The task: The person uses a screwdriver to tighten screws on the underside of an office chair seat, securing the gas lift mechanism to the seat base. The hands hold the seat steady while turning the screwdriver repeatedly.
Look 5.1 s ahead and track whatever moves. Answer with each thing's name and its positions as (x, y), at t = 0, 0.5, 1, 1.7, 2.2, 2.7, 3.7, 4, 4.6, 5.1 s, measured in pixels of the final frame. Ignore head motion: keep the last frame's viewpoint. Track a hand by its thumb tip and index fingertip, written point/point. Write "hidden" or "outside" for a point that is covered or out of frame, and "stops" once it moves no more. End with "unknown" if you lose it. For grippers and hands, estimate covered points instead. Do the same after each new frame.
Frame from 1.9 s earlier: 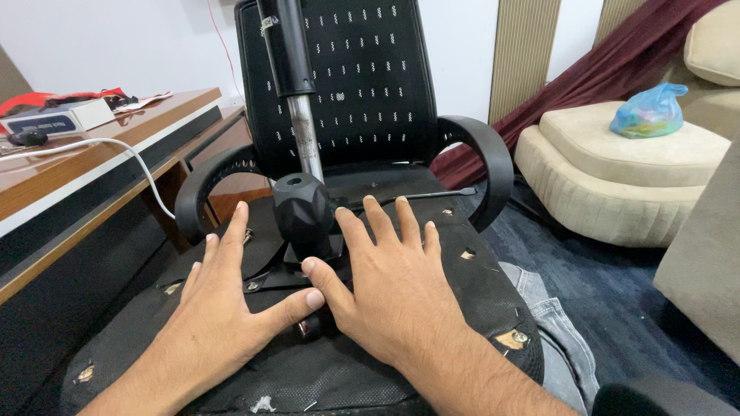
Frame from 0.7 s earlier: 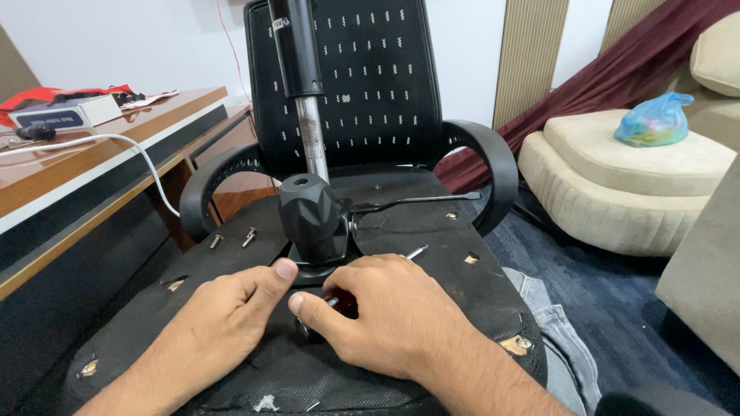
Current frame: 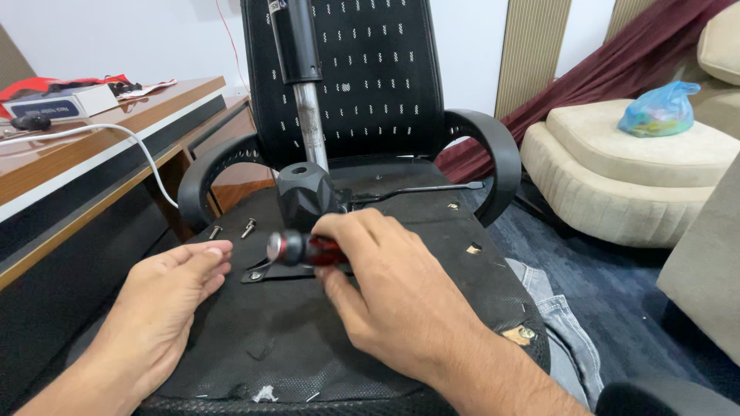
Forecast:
red and black screwdriver: (324, 251) (410, 178) (308, 248) (334, 210) (282, 181) (259, 187) (228, 164) (216, 170) (199, 189) (206, 191)
left hand: (222, 243)/(235, 249) (269, 280)/(259, 250) (287, 277)/(253, 250) (282, 287)/(240, 259) (287, 304)/(251, 273) (261, 294)/(254, 268) (250, 262)/(259, 263) (248, 265)/(258, 264) (249, 269)/(253, 282) (239, 283)/(260, 284)
right hand: (324, 275)/(321, 232) (386, 199)/(434, 146) (287, 275)/(302, 217) (304, 235)/(334, 192) (256, 197)/(286, 165) (232, 203)/(267, 161) (212, 185)/(229, 150) (198, 195)/(228, 154) (178, 212)/(212, 195) (189, 219)/(210, 205)

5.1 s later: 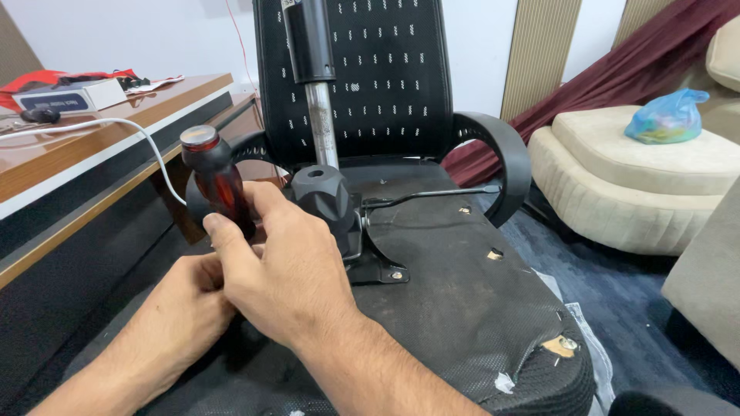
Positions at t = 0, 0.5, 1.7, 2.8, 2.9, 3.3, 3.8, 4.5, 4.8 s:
red and black screwdriver: (223, 192) (216, 196) (232, 202) (248, 203) (256, 204) (347, 188) (355, 195) (382, 170) (315, 182)
left hand: (249, 283)/(270, 284) (244, 293)/(249, 301) (262, 272)/(277, 278) (268, 274)/(275, 284) (268, 288)/(279, 281) (269, 274)/(282, 262) (287, 281)/(260, 245) (264, 289)/(271, 263) (236, 288)/(248, 254)
right hand: (207, 220)/(226, 205) (211, 231)/(229, 207) (229, 246)/(244, 224) (237, 240)/(260, 225) (237, 241)/(274, 231) (307, 196)/(323, 207) (364, 151)/(350, 182) (367, 151)/(341, 191) (268, 183)/(282, 198)

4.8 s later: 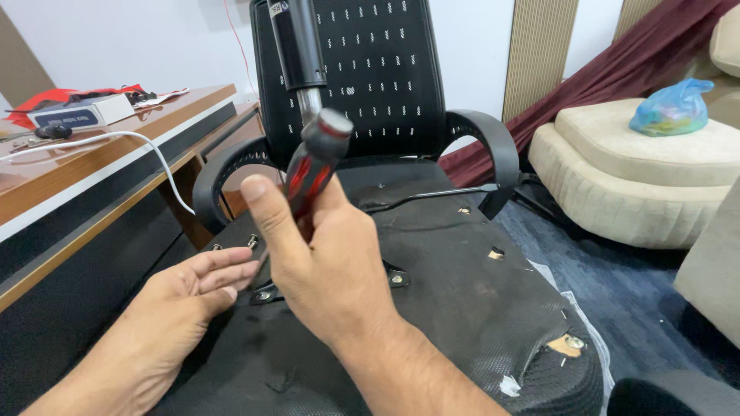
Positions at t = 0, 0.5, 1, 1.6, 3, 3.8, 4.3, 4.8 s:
red and black screwdriver: (305, 185) (280, 207) (272, 213) (259, 212) (207, 233) (225, 238) (200, 237) (217, 230)
left hand: (238, 291)/(249, 258) (236, 304)/(256, 282) (254, 286)/(269, 292) (265, 280)/(277, 290) (257, 296)/(274, 289) (234, 305)/(244, 308) (244, 295)/(252, 307) (252, 287)/(257, 306)
right hand: (258, 186)/(275, 202) (233, 216)/(273, 231) (221, 223)/(266, 234) (231, 229)/(258, 229) (208, 268)/(226, 225) (214, 270)/(237, 233) (206, 270)/(206, 232) (228, 259)/(222, 194)

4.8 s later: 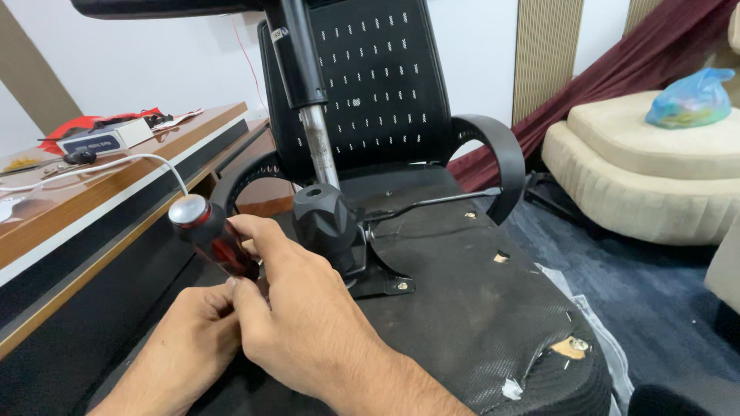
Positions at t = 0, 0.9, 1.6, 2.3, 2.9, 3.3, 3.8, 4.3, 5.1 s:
red and black screwdriver: (225, 250) (221, 260) (213, 259) (227, 241) (224, 244) (227, 248) (229, 258) (234, 263) (201, 265)
left hand: (264, 301)/(270, 318) (257, 299)/(272, 314) (256, 298)/(269, 304) (260, 299)/(270, 318) (243, 320)/(250, 321) (257, 313)/(269, 309) (255, 311)/(268, 318) (258, 317)/(278, 307) (256, 319)/(274, 317)
right hand: (236, 277)/(230, 215) (228, 294)/(228, 267) (208, 290)/(231, 262) (197, 268)/(243, 258) (214, 278)/(245, 251) (222, 278)/(226, 249) (213, 286)/(244, 273) (229, 289)/(245, 269) (214, 294)/(231, 267)

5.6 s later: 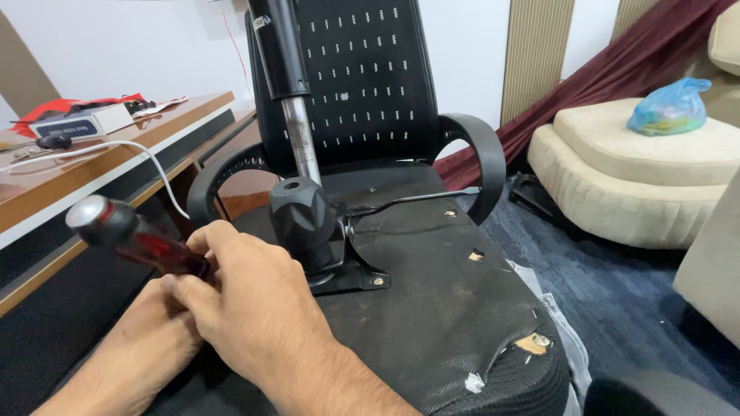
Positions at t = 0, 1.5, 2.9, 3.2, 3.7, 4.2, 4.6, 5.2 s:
red and black screwdriver: (162, 251) (209, 202) (181, 213) (164, 214) (181, 212) (172, 212) (169, 216) (188, 207)
left hand: (221, 304)/(230, 295) (236, 272)/(248, 297) (224, 282)/(235, 303) (221, 274)/(239, 291) (222, 283)/(235, 304) (223, 283)/(231, 306) (224, 280)/(236, 303) (226, 274)/(237, 294)
right hand: (170, 278)/(194, 251) (190, 242)/(233, 222) (187, 248)/(213, 221) (177, 251)/(202, 233) (181, 243)/(205, 217) (171, 257)/(211, 220) (186, 256)/(206, 230) (198, 241)/(214, 218)

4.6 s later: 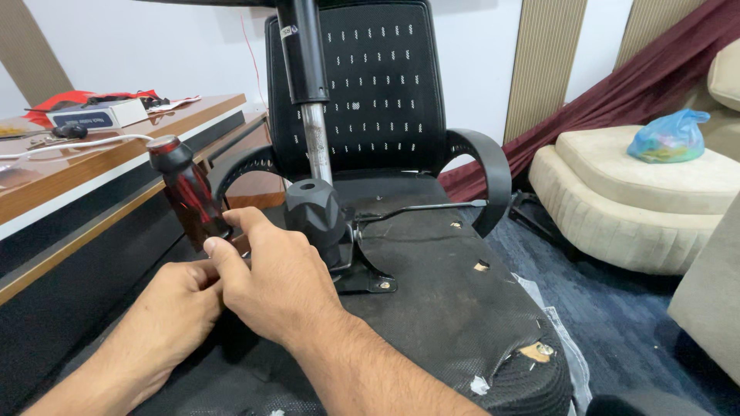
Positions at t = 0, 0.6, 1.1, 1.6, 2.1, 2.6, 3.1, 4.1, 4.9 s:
red and black screwdriver: (200, 209) (217, 202) (210, 203) (207, 205) (227, 203) (226, 204) (218, 205) (209, 205) (202, 207)
right hand: (215, 248)/(231, 225) (227, 235)/(238, 215) (221, 244)/(238, 221) (215, 251)/(242, 222) (207, 235)/(243, 224) (203, 233)/(246, 223) (206, 237)/(250, 227) (216, 242)/(244, 224) (213, 251)/(236, 230)

